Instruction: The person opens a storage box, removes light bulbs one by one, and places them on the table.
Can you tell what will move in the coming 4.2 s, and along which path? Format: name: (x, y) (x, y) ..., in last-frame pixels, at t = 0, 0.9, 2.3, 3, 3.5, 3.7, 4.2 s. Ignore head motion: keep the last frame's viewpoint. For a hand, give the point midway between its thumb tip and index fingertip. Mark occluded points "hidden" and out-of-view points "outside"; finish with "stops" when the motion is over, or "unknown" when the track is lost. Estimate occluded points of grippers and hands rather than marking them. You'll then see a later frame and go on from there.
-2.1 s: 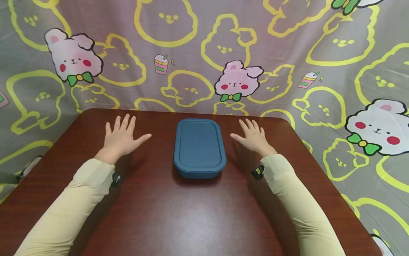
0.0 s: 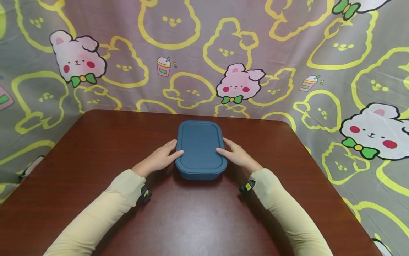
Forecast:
blue storage box lid: (201, 146) (201, 139) (141, 134) (134, 148) (135, 155) stops
right hand: (220, 143) (219, 136) (168, 135) (152, 153) (152, 158) stops

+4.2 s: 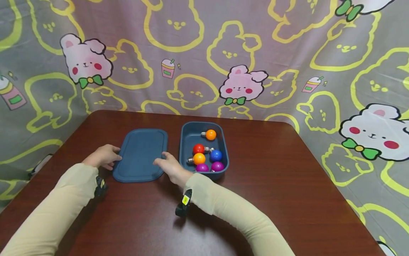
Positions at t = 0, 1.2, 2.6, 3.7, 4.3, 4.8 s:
purple light bulb: (202, 168) (202, 168) (200, 168) (215, 139) (238, 133) (241, 141)
left hand: (118, 155) (168, 136) (185, 159) (185, 159) unknown
right hand: (157, 158) (191, 143) (199, 170) (214, 138) (239, 131) (241, 139)

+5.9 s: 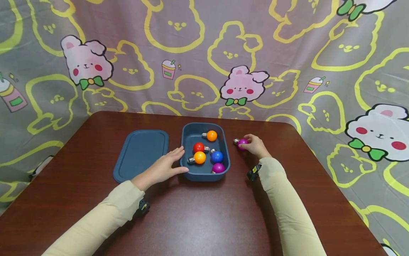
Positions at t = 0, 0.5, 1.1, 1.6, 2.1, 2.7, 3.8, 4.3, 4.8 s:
orange light bulb: (199, 158) (199, 158) (199, 158) (199, 158) (199, 158) (199, 158) (195, 160) (195, 162) (204, 150)
right hand: (242, 142) (240, 142) (239, 142) (238, 142) (239, 136) (212, 138) (194, 161) (192, 164) (201, 150)

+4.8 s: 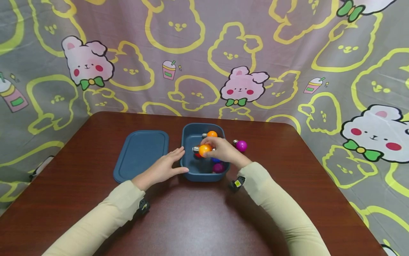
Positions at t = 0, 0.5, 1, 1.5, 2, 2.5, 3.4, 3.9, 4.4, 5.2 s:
orange light bulb: (204, 150) (237, 131) (252, 137) (252, 143) stops
right hand: (201, 150) (236, 129) (252, 135) (252, 141) (252, 142) (252, 142) (252, 142) (253, 142) (245, 131) (208, 147)

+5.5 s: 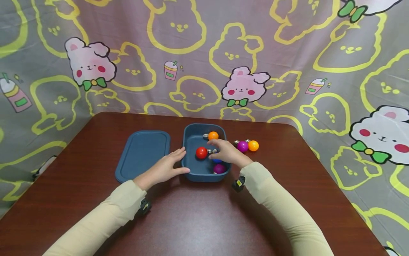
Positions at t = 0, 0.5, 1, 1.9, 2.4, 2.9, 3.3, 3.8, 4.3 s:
blue light bulb: (218, 160) (216, 155) (214, 157) (204, 158) (210, 145) (234, 132) (252, 128) (268, 134) (266, 143)
right hand: (207, 151) (210, 156) (207, 157) (201, 158) (208, 143) (233, 131) (251, 125) (268, 131) (266, 142)

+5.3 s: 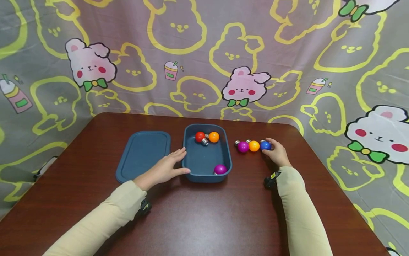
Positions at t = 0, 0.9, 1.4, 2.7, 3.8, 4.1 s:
purple light bulb: (220, 170) (220, 170) (220, 170) (213, 171) (237, 147) (245, 152)
right hand: (264, 144) (268, 140) (253, 129) (207, 170) (234, 146) (243, 151)

